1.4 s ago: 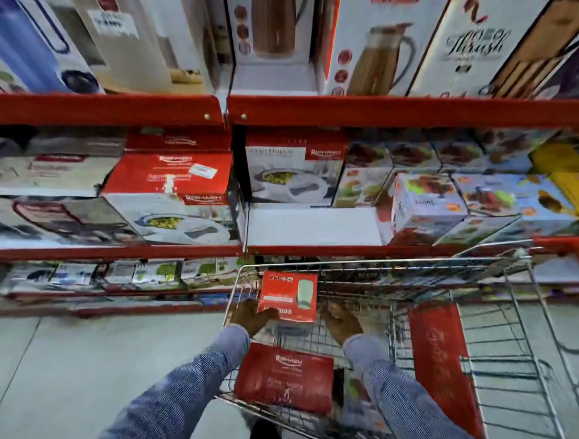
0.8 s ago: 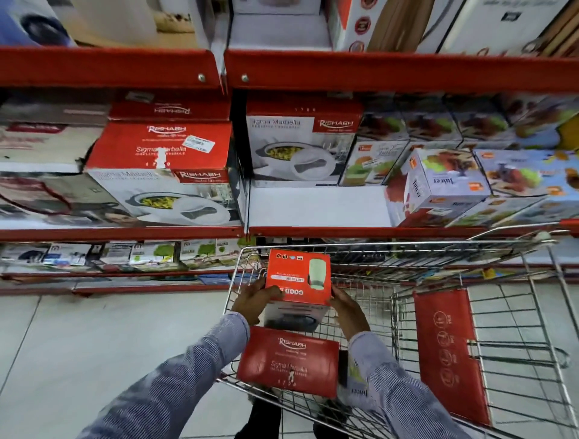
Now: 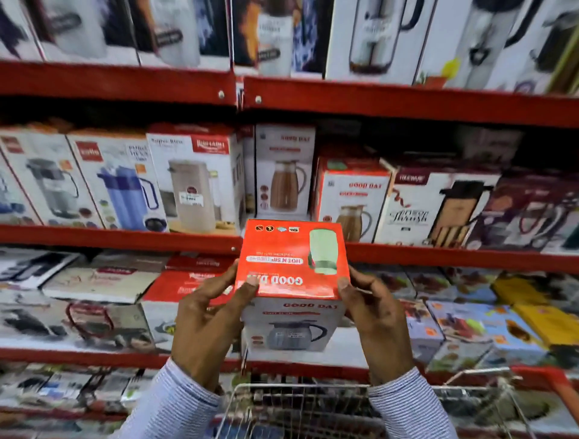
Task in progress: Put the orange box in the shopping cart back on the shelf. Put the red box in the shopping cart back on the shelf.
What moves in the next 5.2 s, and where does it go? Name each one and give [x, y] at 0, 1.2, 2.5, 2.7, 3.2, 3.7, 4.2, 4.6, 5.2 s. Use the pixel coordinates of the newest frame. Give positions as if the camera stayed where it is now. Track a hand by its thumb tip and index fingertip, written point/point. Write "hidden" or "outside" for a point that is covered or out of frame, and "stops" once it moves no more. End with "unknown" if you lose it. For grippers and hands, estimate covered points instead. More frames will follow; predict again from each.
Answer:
orange Good Day flask box: [291, 282] [276, 176] [280, 190] stops
red Rishabh casserole box: outside outside outside outside outside [301, 422] [309, 331] [298, 311] [295, 313]
left hand: [253, 284]/[250, 261] [246, 161]/[240, 144] [274, 368]/[272, 319] outside/[258, 389] outside [257, 420]/[250, 411] [265, 320]/[257, 305] [252, 319]/[249, 300] [254, 311]/[254, 295]
right hand: [342, 281]/[340, 269] [314, 159]/[316, 152] [328, 363]/[345, 318] [331, 436]/[353, 397] outside [353, 438]/[349, 429] [363, 328]/[366, 319] [346, 317]/[344, 300] [338, 309]/[336, 299]

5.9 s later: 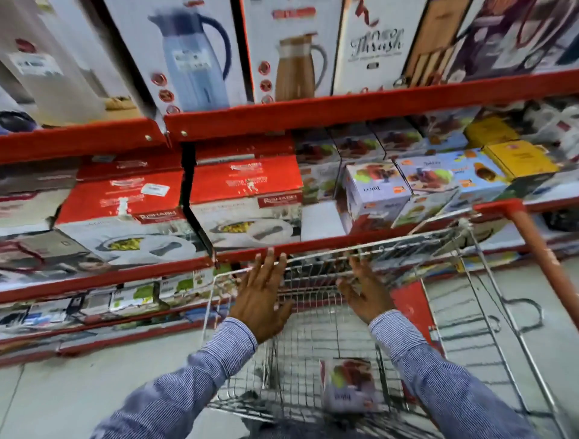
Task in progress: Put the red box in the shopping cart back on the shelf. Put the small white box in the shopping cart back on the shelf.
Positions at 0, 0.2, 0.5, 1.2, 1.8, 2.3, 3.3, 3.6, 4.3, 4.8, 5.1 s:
small white juicer box: [348, 385] [348, 385] [357, 385] [362, 316] [368, 218] [357, 191] [340, 186] [350, 194] [348, 190] [342, 189] [326, 184]
left hand: [292, 299]/[281, 254] [321, 339]/[302, 303] [347, 381]/[323, 376] [336, 324]/[333, 322] [324, 231]/[316, 218] [316, 215]/[309, 196] [316, 211]/[316, 212] [329, 187]/[333, 182] [329, 217]/[334, 170] [331, 206]/[331, 176] [232, 226]/[223, 219]
right hand: [339, 282]/[351, 256] [366, 331]/[380, 317] [367, 373]/[380, 376] [370, 294]/[369, 309] [384, 213]/[376, 204] [379, 200]/[369, 181] [348, 212]/[353, 191] [355, 216]/[347, 180] [357, 215]/[353, 181] [352, 217]/[348, 177] [314, 215]/[318, 195]

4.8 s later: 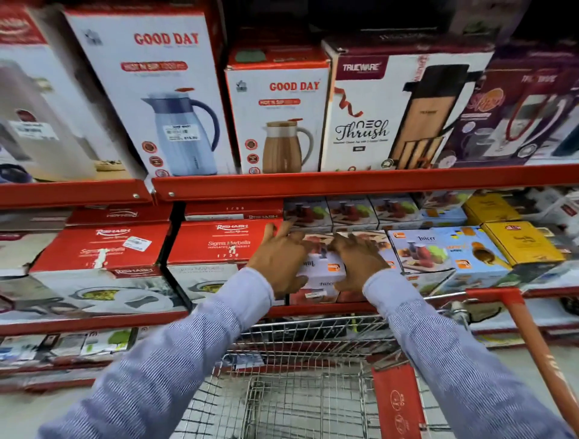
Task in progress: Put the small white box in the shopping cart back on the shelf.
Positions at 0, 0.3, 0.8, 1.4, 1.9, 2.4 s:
red Rishabh casserole box: [220, 255] [220, 255] [231, 263] [228, 267] [211, 272] [211, 272]
small white juicer box: [318, 264] [296, 263] stops
left hand: [308, 278]/[312, 245] [200, 292]/[193, 282] [193, 296]/[171, 282] [196, 301]/[179, 283] [152, 191]/[131, 167] [163, 187]/[140, 159]
right hand: [333, 288]/[334, 243] [290, 285]/[297, 262] [280, 288]/[287, 268] [278, 295]/[284, 270] [214, 192]/[229, 162] [212, 187]/[230, 158]

